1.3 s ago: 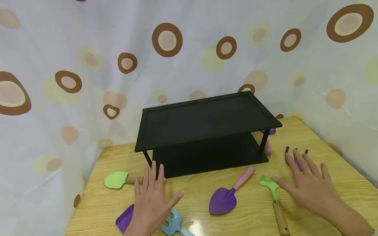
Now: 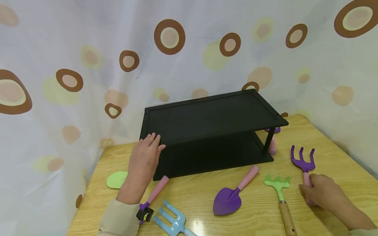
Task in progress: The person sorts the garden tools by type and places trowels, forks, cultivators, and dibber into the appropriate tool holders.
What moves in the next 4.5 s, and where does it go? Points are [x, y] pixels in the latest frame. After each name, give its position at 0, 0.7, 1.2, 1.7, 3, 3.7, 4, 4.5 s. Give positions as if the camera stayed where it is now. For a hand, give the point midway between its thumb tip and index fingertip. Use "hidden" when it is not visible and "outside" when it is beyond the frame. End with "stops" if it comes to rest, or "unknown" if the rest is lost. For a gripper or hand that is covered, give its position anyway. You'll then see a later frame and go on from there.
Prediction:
purple three-prong cultivator with pink handle: [307, 176] [310, 176] [312, 167] [315, 144] [270, 106] [255, 106] stops
right hand: [304, 184] [309, 180] [313, 172] [316, 154] [276, 114] [259, 112] [258, 110] [262, 107]

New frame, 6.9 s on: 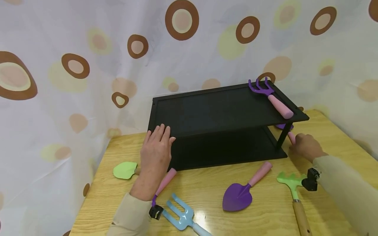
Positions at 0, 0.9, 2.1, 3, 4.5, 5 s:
purple three-prong cultivator with pink handle: [291, 136] [303, 134] [324, 110] [303, 97] [250, 106] [235, 106]
right hand: [294, 147] [312, 147] [340, 121] [321, 108] [262, 114] [244, 118]

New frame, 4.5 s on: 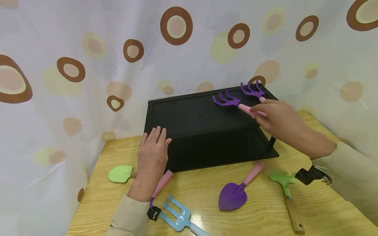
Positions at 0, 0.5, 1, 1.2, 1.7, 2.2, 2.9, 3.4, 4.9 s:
purple three-prong cultivator with pink handle: [242, 107] [229, 107] stops
right hand: [254, 115] [237, 119] [232, 118] [231, 118] [236, 119] [267, 130] [287, 160] [285, 184] [287, 189]

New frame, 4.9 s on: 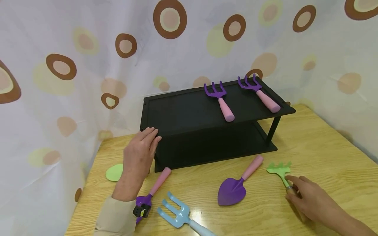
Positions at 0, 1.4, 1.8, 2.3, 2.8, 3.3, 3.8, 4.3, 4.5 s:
green hand rake with wooden handle: [290, 189] [282, 161] [268, 156] [248, 146] [226, 129] [209, 115] [198, 108] [192, 102] [191, 101]
right hand: [286, 183] [281, 161] [267, 156] [249, 147] [227, 132] [213, 117] [202, 112] [197, 107] [195, 106]

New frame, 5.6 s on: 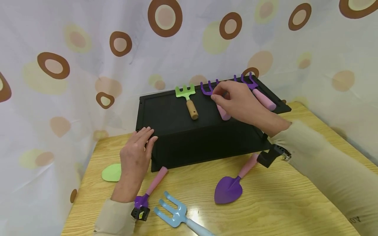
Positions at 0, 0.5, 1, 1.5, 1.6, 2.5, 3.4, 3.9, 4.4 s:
purple pointed trowel with pink handle: [237, 179] [237, 179] [237, 179] [238, 178] [238, 179] [236, 177] [245, 168] [257, 148] [257, 145]
right hand: [215, 99] [236, 123] [247, 152] [253, 156] [254, 157] [251, 166] [266, 162] [275, 156] [271, 155]

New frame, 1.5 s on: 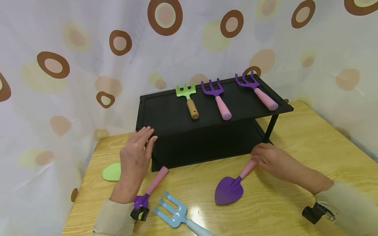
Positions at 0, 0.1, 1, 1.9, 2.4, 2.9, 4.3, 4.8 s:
purple pointed trowel with pink handle: [239, 179] [239, 179] [237, 178] [246, 169] [258, 148] [258, 145] [255, 142] [252, 139]
right hand: [255, 157] [256, 158] [252, 167] [268, 163] [278, 156] [273, 156] [277, 164] [269, 161]

